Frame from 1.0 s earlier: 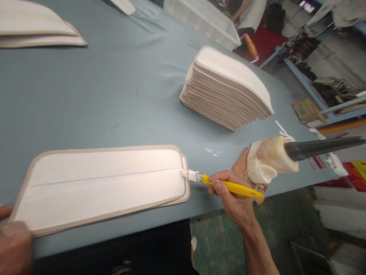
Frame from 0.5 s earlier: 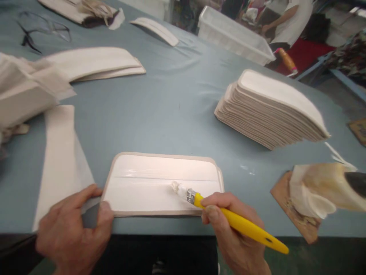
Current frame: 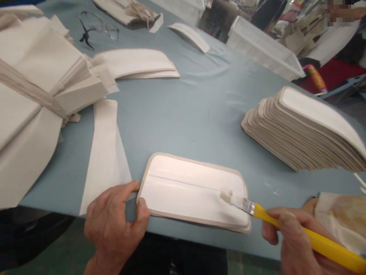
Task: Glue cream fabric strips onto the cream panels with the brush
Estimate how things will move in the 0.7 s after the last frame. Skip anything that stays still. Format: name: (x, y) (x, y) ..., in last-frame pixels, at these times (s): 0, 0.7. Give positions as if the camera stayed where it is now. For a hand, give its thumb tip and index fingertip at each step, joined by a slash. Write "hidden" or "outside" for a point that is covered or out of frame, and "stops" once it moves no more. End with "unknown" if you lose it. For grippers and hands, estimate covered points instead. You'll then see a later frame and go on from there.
yellow-handled glue brush: (251, 218) (220, 195)

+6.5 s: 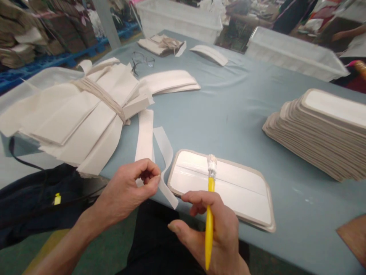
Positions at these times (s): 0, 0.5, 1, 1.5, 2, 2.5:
yellow-handled glue brush: (210, 210) (229, 213) (279, 241) (285, 245) (270, 239) (282, 253)
cream fabric strip: (166, 167) (184, 181) (203, 201) (205, 207) (208, 208) (219, 218)
left hand: (157, 177)/(155, 184) (188, 210)/(192, 223) (197, 181)/(182, 185) (208, 180)/(185, 169) (198, 178)/(184, 168) (198, 181)/(184, 176)
right hand: (172, 217)/(187, 200) (203, 217)/(208, 235) (245, 230)/(261, 246) (247, 231)/(264, 245) (239, 227)/(254, 235) (252, 234)/(262, 250)

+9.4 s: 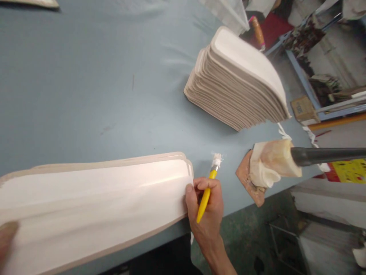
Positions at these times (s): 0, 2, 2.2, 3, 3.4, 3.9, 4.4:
yellow-handled glue brush: (208, 191) (207, 185) (210, 184) (199, 198) (202, 195) (199, 195) (197, 196)
cream fabric strip: (100, 208) (120, 204) (119, 207) (116, 205) (118, 208) (122, 207) (121, 205)
right hand: (192, 186)/(199, 190) (194, 183)/(195, 186) (194, 182)/(195, 186) (182, 192)/(182, 197) (180, 193)/(182, 195) (183, 192)/(180, 197) (179, 190)/(180, 196)

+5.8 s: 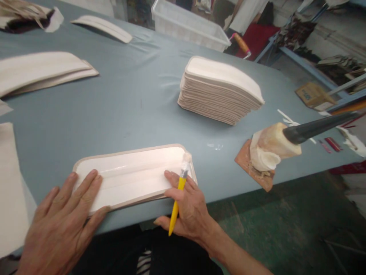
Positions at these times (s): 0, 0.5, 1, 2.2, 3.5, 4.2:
yellow-handled glue brush: (180, 192) (190, 187) (187, 177) (132, 211) (196, 184) (203, 181)
right hand: (154, 216)/(163, 194) (163, 205)/(174, 185) (164, 196)/(174, 175) (96, 258)/(108, 214) (177, 194)/(184, 178) (179, 190)/(189, 178)

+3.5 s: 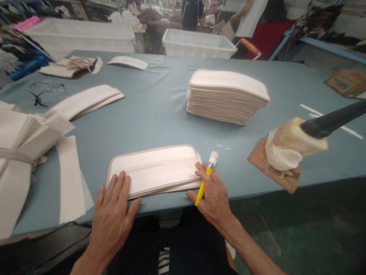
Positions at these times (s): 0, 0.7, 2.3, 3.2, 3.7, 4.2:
yellow-handled glue brush: (206, 180) (212, 176) (263, 44) (276, 36) (162, 164) (120, 170)
cream fabric strip: (154, 169) (157, 170) (220, 84) (227, 85) stops
cream panel with beige trim: (154, 170) (158, 171) (219, 85) (227, 85) stops
left hand: (136, 200)/(129, 177) (125, 198)/(114, 184) unknown
right hand: (189, 189)/(194, 174) (190, 184)/(198, 173) (246, 51)/(246, 53) (252, 38)/(252, 45) (159, 147)/(160, 164) (112, 160)/(121, 172)

